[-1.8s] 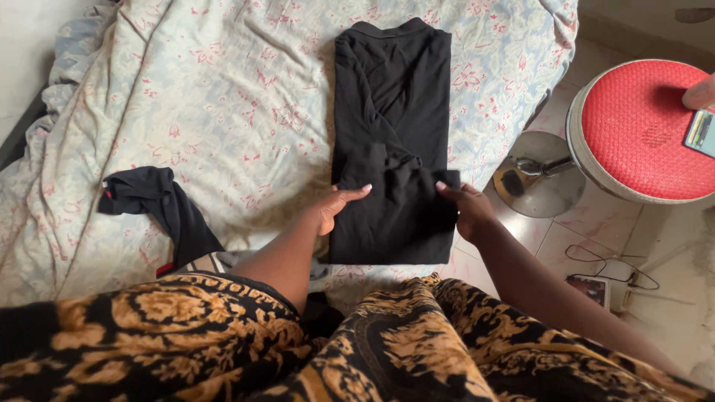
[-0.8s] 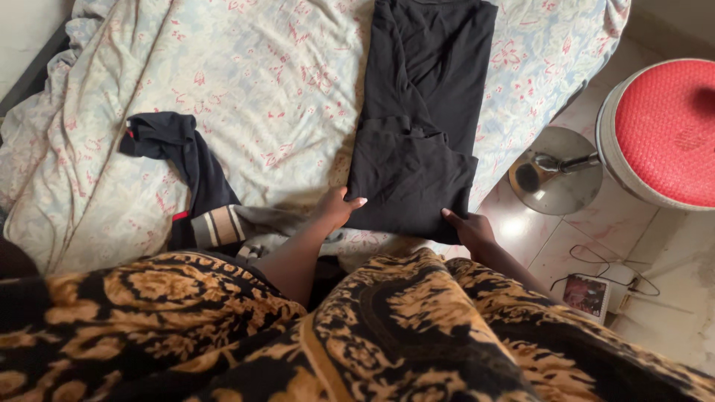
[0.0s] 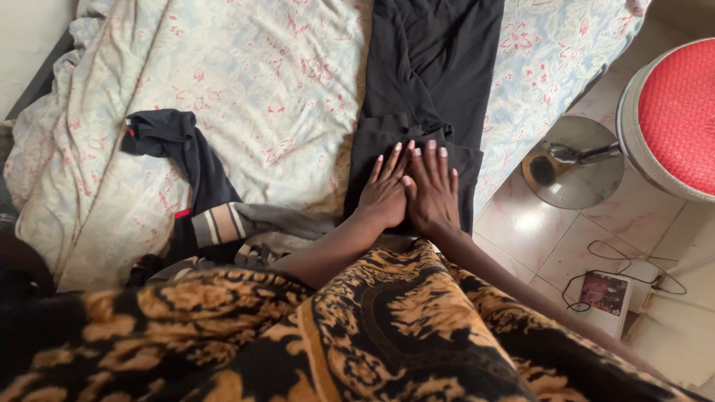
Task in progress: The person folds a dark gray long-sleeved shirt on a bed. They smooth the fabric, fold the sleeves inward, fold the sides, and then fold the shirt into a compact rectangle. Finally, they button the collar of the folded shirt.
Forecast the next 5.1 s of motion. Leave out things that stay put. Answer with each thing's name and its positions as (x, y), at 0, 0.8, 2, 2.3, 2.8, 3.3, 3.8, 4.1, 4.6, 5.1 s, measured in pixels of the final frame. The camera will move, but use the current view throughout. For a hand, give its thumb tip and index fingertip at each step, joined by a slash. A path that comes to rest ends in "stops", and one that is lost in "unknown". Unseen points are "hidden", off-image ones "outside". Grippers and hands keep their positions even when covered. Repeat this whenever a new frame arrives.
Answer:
dark gray collared shirt: (427, 115) (427, 115) (427, 115) (427, 115) (427, 115) (427, 115) (427, 115) (427, 115) (438, 130) (435, 167)
left hand: (408, 189)/(415, 152) (388, 193)/(348, 156) (372, 207)/(352, 177) (417, 182)/(410, 136) (357, 159)/(322, 142) (364, 196)/(338, 168) (389, 250)/(368, 203) (354, 242)/(338, 197) (370, 217)/(346, 209) (363, 240)/(374, 233)
right hand: (406, 178)/(418, 147) (441, 181)/(484, 174) (434, 189)/(455, 164) (412, 173)/(427, 145) (425, 168)/(451, 149) (433, 209)/(460, 185) (433, 255)/(469, 211) (456, 246)/(484, 236) (484, 245)/(493, 240) (493, 263)/(496, 252)

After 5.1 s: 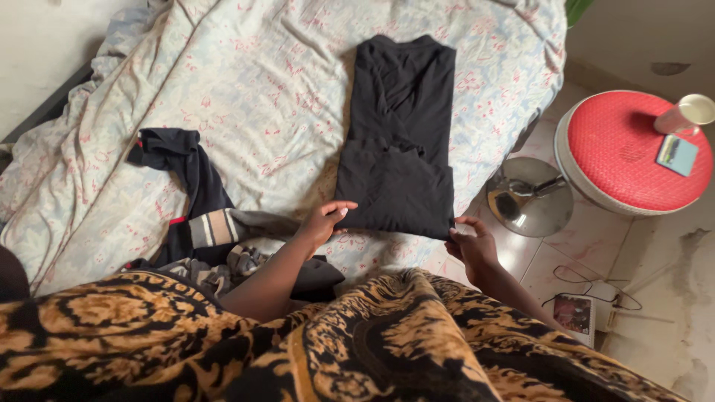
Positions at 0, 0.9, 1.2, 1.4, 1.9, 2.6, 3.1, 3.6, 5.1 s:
dark gray collared shirt: (399, 140) (429, 171) (431, 135) (430, 118) (414, 143) (402, 96) (394, 95) (394, 99) (397, 53)
left hand: (346, 211)/(355, 207) (364, 255)/(359, 220) (361, 223)/(359, 193) (351, 205)/(356, 181) (355, 196)/(352, 175) (352, 90)/(351, 101) (344, 74)/(345, 85) (343, 78)/(340, 88) (383, 110)/(361, 86)
right hand: (454, 231)/(456, 224) (482, 261)/(480, 236) (483, 226)/(487, 202) (487, 208)/(482, 191) (492, 199)/(491, 200) (458, 92)/(453, 102) (447, 78)/(444, 84) (443, 76)/(445, 83) (409, 112)/(430, 92)

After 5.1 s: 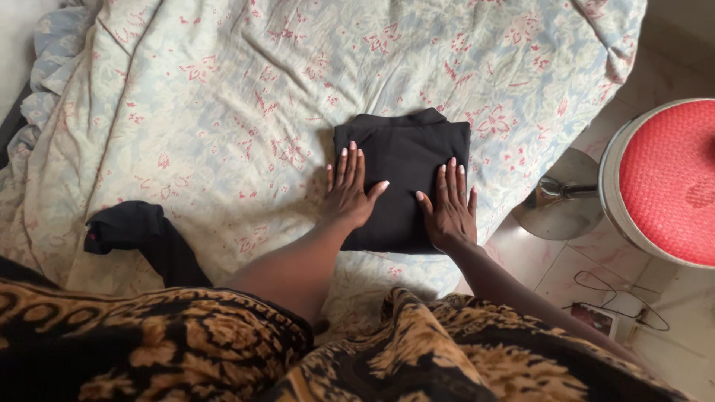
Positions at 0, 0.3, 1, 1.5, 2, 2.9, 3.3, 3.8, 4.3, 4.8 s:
left hand: (385, 183)/(358, 149) (392, 199)/(378, 156) (392, 211)/(379, 174) (391, 245)/(383, 190) (390, 264)/(376, 216) (397, 205)/(387, 162) (395, 196)/(388, 158) (400, 171)/(395, 136) (379, 190)/(352, 155) (364, 212)/(340, 177)
right hand: (417, 193)/(443, 164) (407, 208)/(430, 167) (405, 227)/(424, 187) (400, 256)/(407, 204) (380, 266)/(384, 214) (395, 202)/(406, 167) (394, 195)/(408, 159) (389, 167)/(409, 133) (415, 174)/(451, 145) (414, 215)/(444, 185)

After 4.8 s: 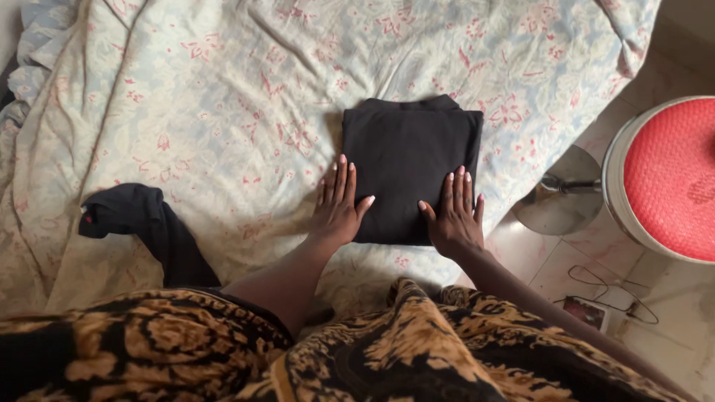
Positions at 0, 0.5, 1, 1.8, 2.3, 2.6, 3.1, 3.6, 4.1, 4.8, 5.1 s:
dark gray collared shirt: (410, 172) (410, 172) (411, 166) (479, 174) (504, 219) (464, 295) (488, 182) (438, 186) (442, 196) (440, 193) (438, 193)
left hand: (372, 201)/(349, 166) (389, 217)/(353, 182) (362, 193)/(341, 198) (434, 188)/(439, 152) (420, 150)/(433, 151) (390, 211)/(408, 204) (409, 158)/(421, 144) (345, 237)/(347, 232) (421, 177)/(420, 173) (407, 185)/(406, 180) (410, 188)/(410, 179)
right hand: (423, 206)/(454, 177) (425, 221)/(455, 196) (449, 201)/(454, 212) (475, 175)/(451, 176) (511, 228)/(446, 221) (489, 254)/(464, 235) (518, 184)/(513, 159) (474, 226)/(476, 234) (464, 213)/(467, 200) (429, 197)/(441, 193) (421, 195)/(440, 191)

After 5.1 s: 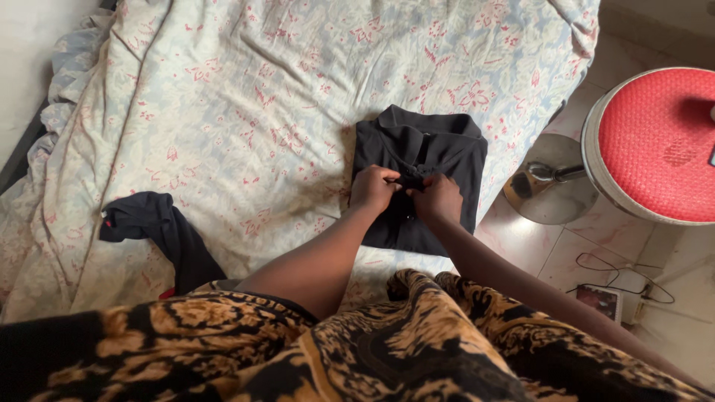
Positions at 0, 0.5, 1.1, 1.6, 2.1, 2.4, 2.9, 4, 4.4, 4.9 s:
left hand: (398, 184)/(397, 174) (404, 189)/(402, 183) (411, 188)/(405, 188) (406, 185)/(407, 182) (409, 185)/(409, 183) (405, 186)/(407, 183) (423, 183)/(410, 186) (407, 177)/(399, 180) (405, 180)/(397, 181) (412, 184)/(405, 180)
right hand: (409, 189)/(428, 183) (417, 185)/(429, 185) (424, 188)/(428, 198) (428, 189)/(430, 194) (420, 186)/(421, 190) (422, 189)/(422, 192) (417, 188)/(419, 193) (410, 187)/(411, 191) (412, 183)/(411, 193) (418, 183)/(416, 195)

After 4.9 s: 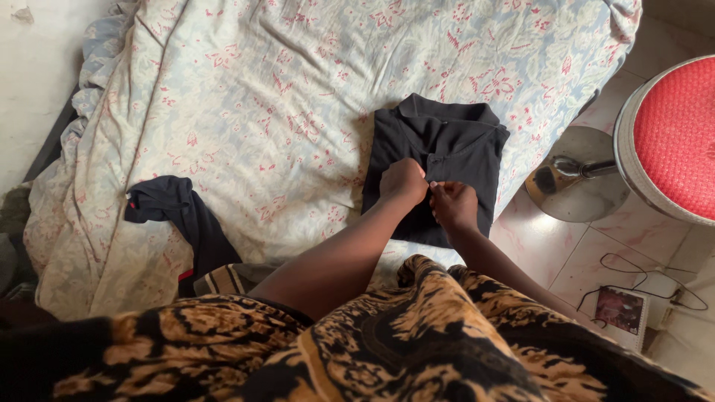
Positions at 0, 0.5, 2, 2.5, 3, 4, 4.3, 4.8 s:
left hand: (426, 183)/(419, 178) (423, 185)/(416, 179) (422, 171)/(416, 169) (421, 168)/(413, 168) (427, 169)/(426, 168) (427, 168)/(427, 170) stops
right hand: (433, 183)/(430, 194) (432, 182)/(433, 192) (444, 186)/(445, 191) (439, 181)/(441, 189) (435, 179)/(441, 186) (438, 182)/(434, 178) stops

